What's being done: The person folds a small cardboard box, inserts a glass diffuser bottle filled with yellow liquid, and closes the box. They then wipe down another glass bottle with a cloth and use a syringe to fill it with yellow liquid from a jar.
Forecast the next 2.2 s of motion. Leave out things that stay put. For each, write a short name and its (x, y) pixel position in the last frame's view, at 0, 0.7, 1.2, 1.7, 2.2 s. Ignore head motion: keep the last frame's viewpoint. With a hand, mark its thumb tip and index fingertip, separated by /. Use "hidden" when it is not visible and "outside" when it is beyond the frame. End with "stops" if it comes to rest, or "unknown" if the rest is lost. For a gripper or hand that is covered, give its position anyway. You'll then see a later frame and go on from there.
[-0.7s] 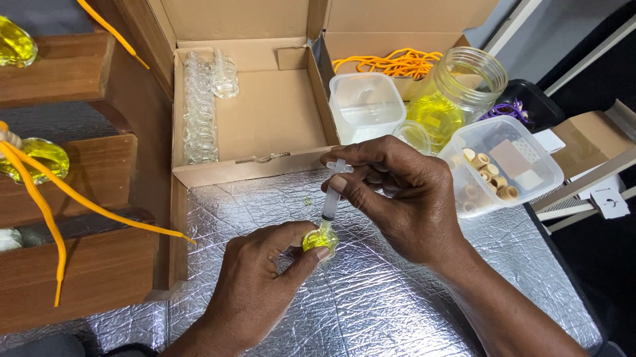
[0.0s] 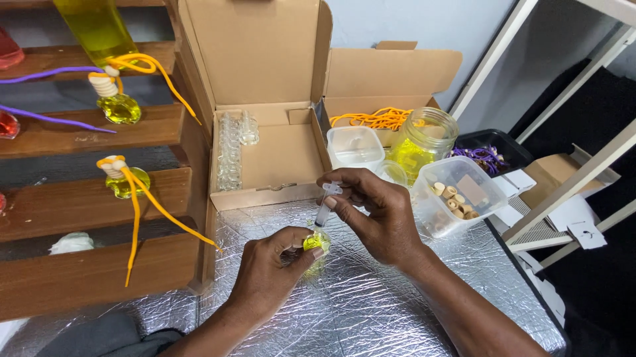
clear plastic syringe: (326, 205) (327, 195) (325, 196) (391, 146) (428, 103)
small uncapped glass bottle of yellow liquid: (316, 244) (300, 241) (289, 246) (290, 238) (292, 231)
left hand: (320, 251)/(316, 240) (303, 254)/(296, 233) (294, 249)/(284, 210) (320, 271)/(356, 251) (398, 119)/(401, 108)
right hand: (326, 200)/(326, 179) (332, 196)/(327, 175) (325, 202)/(318, 186) (393, 138)/(410, 122) (442, 91)/(435, 78)

